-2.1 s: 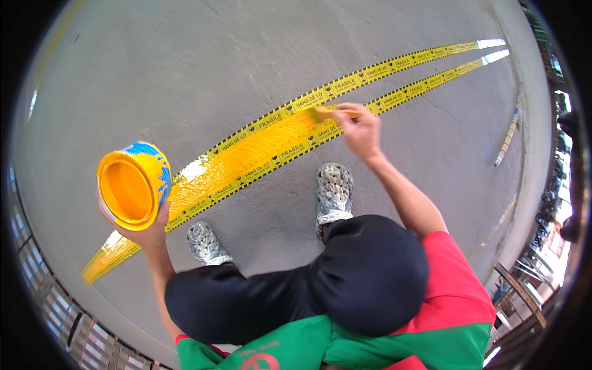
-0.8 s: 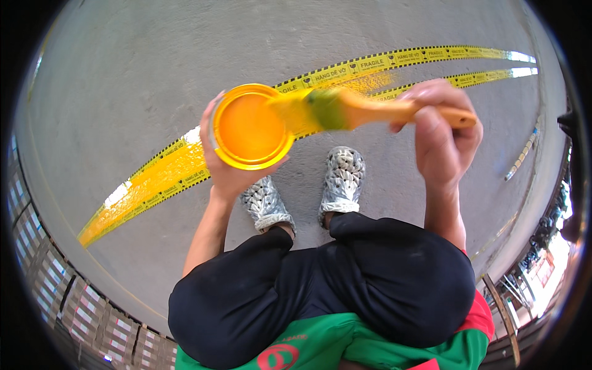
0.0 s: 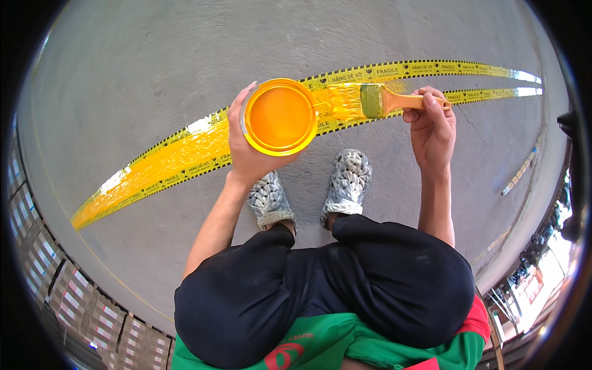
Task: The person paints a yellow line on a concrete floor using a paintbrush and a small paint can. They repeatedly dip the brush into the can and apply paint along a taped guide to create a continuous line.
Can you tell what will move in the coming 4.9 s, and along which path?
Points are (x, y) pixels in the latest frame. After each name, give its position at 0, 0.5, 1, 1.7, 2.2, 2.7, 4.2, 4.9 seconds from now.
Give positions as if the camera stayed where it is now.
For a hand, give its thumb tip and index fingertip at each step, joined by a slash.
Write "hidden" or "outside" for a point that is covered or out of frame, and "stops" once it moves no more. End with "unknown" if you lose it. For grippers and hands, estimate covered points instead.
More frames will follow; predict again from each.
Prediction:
yellow and blue paint can: (279, 117) (241, 116) (223, 117) (211, 118) (215, 118) (218, 116) (219, 117) (222, 118)
wooden-handled paintbrush: (390, 101) (402, 100) (356, 105) (357, 105) (294, 123) (363, 105) (355, 116) (367, 109)
left hand: (301, 142)/(249, 89) (277, 140)/(206, 98) (262, 138)/(185, 103) (249, 137)/(173, 107) (254, 137)/(175, 105) (255, 137)/(178, 104) (252, 139)/(177, 105) (256, 142)/(181, 104)
right hand: (428, 98)/(419, 90) (400, 103)/(402, 96) (359, 106)/(361, 101) (357, 109)/(356, 103) (302, 123)/(303, 119) (364, 111)/(363, 103) (368, 116)/(369, 109) (381, 112)/(381, 106)

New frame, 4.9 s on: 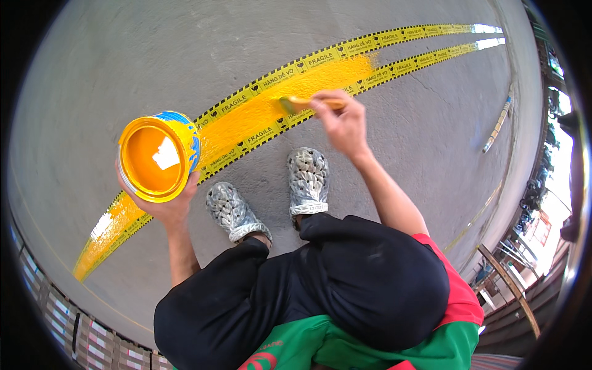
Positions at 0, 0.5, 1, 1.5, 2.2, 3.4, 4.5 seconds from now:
yellow and blue paint can: (158, 156) (158, 158) (156, 157) (154, 158) (154, 159) (162, 156) (131, 129)
wooden-handled paintbrush: (305, 104) (336, 89) (392, 60) (390, 64) (406, 59) (351, 81) (391, 13)
left hand: (194, 169)/(122, 154) (192, 170)/(121, 155) (189, 167)/(120, 156) (188, 169)/(118, 156) (188, 170)/(119, 157) (198, 163)/(134, 144) (184, 147)/(94, 119)
right hand: (321, 103)/(320, 97) (341, 93)/(340, 88) (390, 63)/(391, 59) (393, 61)/(393, 59) (412, 59)/(412, 57) (367, 84)/(363, 79) (428, 13)/(431, 14)

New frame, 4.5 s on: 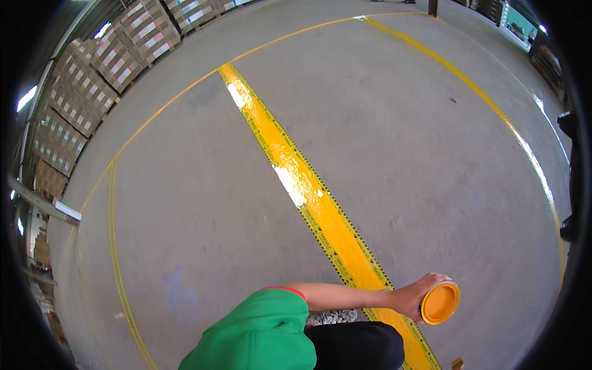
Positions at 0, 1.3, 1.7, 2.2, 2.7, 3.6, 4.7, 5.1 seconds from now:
yellow and blue paint can: (439, 302) (474, 341) (449, 365) (445, 361) (443, 361) (445, 363) (442, 366) (440, 362)
wooden-handled paintbrush: (458, 364) hidden outside outside outside outside outside outside
left hand: (426, 326)/(449, 281) (458, 359)/(484, 327) outside/(462, 352) outside/(459, 348) outside/(458, 348) outside/(460, 349) outside/(457, 353) outside/(455, 349)

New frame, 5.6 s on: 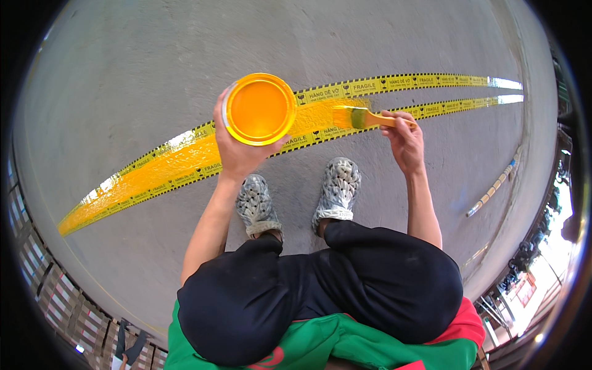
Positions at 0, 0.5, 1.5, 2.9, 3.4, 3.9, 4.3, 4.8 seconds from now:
yellow and blue paint can: (259, 109) (201, 129) (202, 130) (208, 127) stops
wooden-handled paintbrush: (372, 118) (345, 117) (361, 116) (432, 105) (368, 111) (350, 120) (447, 106) (416, 107)
left hand: (287, 134)/(233, 88) (235, 149)/(166, 115) (233, 150)/(162, 115) (238, 151)/(169, 109) (235, 151)/(171, 111) (234, 153)/(169, 114) (234, 151)/(168, 115) (235, 153)/(172, 112)
right hand: (401, 118)/(394, 111) (340, 127)/(340, 120) (366, 116)/(363, 111) (440, 101)/(440, 104) (384, 106)/(381, 113) (359, 117)/(361, 121) (441, 103)/(443, 104) (422, 107)/(420, 106)

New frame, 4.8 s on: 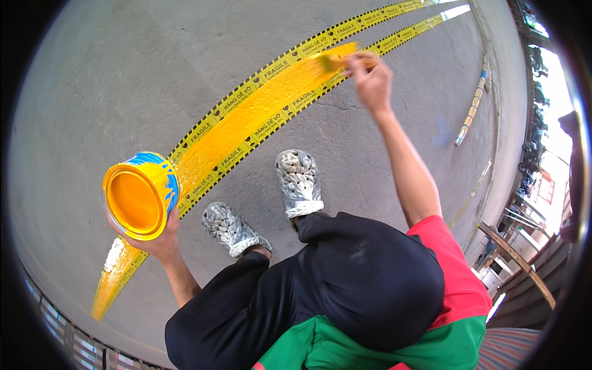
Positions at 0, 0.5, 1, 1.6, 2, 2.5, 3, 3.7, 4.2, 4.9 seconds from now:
yellow and blue paint can: (141, 195) (141, 194) (138, 199) (109, 192) (89, 194) (191, 55) (288, 43) (299, 46) (304, 48) (341, 47)
wooden-handled paintbrush: (342, 63) (298, 97) (306, 80) (387, 38) (357, 51) (348, 59) (366, 47) (360, 39) (368, 38) (432, 35)
left hand: (172, 203)/(107, 198) (173, 201)/(109, 194) (169, 204)/(105, 199) (137, 196)/(77, 199) (116, 197)/(65, 208) (225, 76)/(139, 57) (326, 74)/(237, 26) (342, 78)/(241, 32) (341, 84)/(257, 29) (361, 82)/(316, 16)
right hand: (348, 60)/(348, 60) (315, 86)/(312, 82) (305, 88)/(302, 83) (385, 33)/(387, 32) (361, 50)/(358, 46) (353, 68)/(349, 59) (366, 54)/(363, 48) (358, 40)/(357, 35) (367, 33)/(366, 30) (467, 33)/(458, 19)

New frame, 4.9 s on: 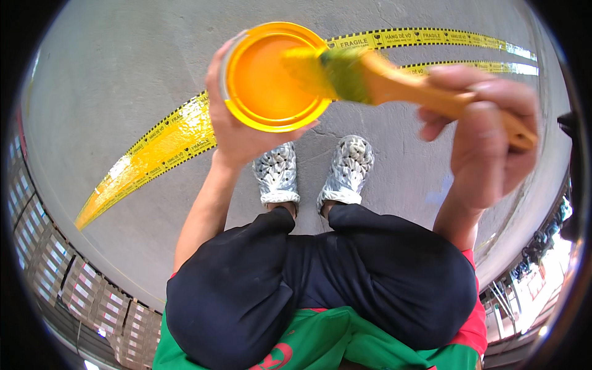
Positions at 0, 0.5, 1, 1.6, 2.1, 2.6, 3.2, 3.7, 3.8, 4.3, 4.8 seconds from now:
yellow and blue paint can: (278, 77) (298, 81) (284, 74) (250, 75) (230, 75) (200, 74) (153, 83) (165, 67) (167, 66) (178, 52) (199, 41)
wooden-handled paintbrush: (398, 86) (385, 83) (415, 73) (364, 81) (301, 96) (376, 71) (425, 66) (268, 107) (287, 95) (431, 59) (441, 58)
left hand: (310, 119)/(237, 43) (317, 118)/(261, 44) (311, 107)/(257, 44) (284, 108)/(214, 53) (272, 108)/(188, 58) (239, 101)/(154, 66) (195, 97)/(110, 78) (240, 88)/(113, 67) (241, 90)/(115, 69) (240, 82)/(130, 53) (253, 74)/(149, 28)
right hand: (478, 99)/(467, 66) (433, 98)/(432, 78) (472, 94)/(460, 79) (377, 88)/(377, 82) (306, 101)/(307, 93) (374, 82)/(372, 76) (428, 68)/(431, 63) (257, 112)/(257, 105) (278, 99)/(276, 96) (432, 71)/(429, 62) (443, 53)/(442, 52)

